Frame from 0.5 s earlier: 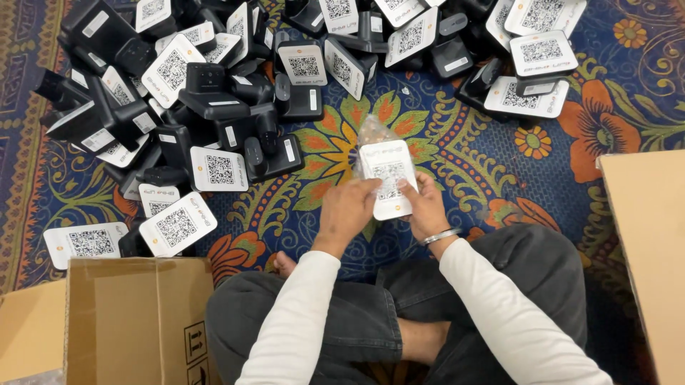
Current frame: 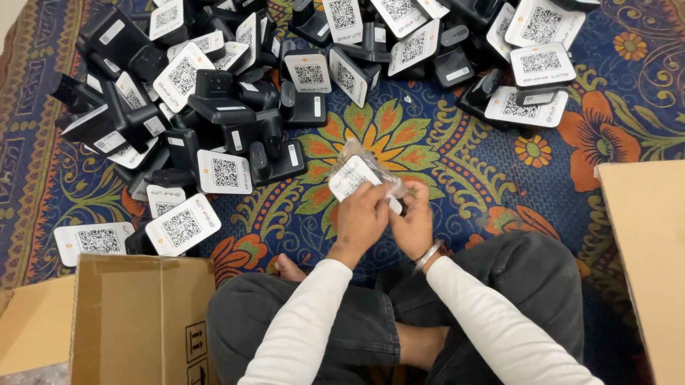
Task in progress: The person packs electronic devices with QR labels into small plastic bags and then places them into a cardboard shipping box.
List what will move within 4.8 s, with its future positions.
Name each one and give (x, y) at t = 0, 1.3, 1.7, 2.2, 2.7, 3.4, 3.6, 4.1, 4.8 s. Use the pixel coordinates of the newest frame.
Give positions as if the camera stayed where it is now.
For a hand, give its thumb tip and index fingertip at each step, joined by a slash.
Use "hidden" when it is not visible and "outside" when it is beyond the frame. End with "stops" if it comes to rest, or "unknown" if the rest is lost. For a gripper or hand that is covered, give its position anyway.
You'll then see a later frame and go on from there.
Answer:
QR-code device in clear plastic bag: (362, 180) (361, 145) (339, 149) (333, 150) (346, 151) (320, 161) (301, 156) (279, 166) (282, 174)
left hand: (382, 194)/(386, 184) (347, 204)/(334, 193) (375, 209)/(359, 173) (386, 183)/(370, 174) (382, 183)/(376, 183) (314, 170)/(297, 169) (308, 190)/(313, 182) (291, 181)/(290, 167) (285, 182)/(283, 169)
right hand: (385, 206)/(389, 191) (373, 180)/(366, 159) (365, 179)/(366, 155) (357, 191)/(359, 175) (344, 192)/(352, 178) (337, 189)/(331, 166) (315, 186)/(312, 165) (304, 196)/(301, 172) (330, 187)/(371, 154)

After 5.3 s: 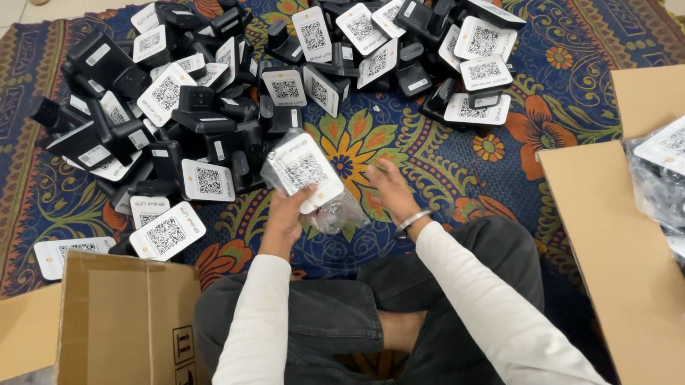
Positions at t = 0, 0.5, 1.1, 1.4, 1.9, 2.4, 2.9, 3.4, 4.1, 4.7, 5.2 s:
QR-code device in clear plastic bag: (306, 176) (346, 199) (351, 199) (352, 194) (348, 189) (329, 187) (319, 195) (413, 145) outside outside hidden
left hand: (313, 186)/(307, 173) (334, 205)/(324, 180) (329, 189)/(323, 184) (336, 205)/(338, 200) (343, 203)/(342, 203) (334, 208)/(333, 206) (305, 188)/(315, 197) (401, 181)/(404, 162) outside (679, 255)/outside (429, 157)/(422, 125)
right hand: (374, 167)/(376, 160) (357, 195)/(367, 207) (362, 174)/(383, 190) (360, 191)/(364, 191) (363, 197)/(370, 195) (344, 197)/(340, 160) (335, 203)/(327, 188) (421, 167)/(415, 163) outside outside (444, 154)/(455, 124)

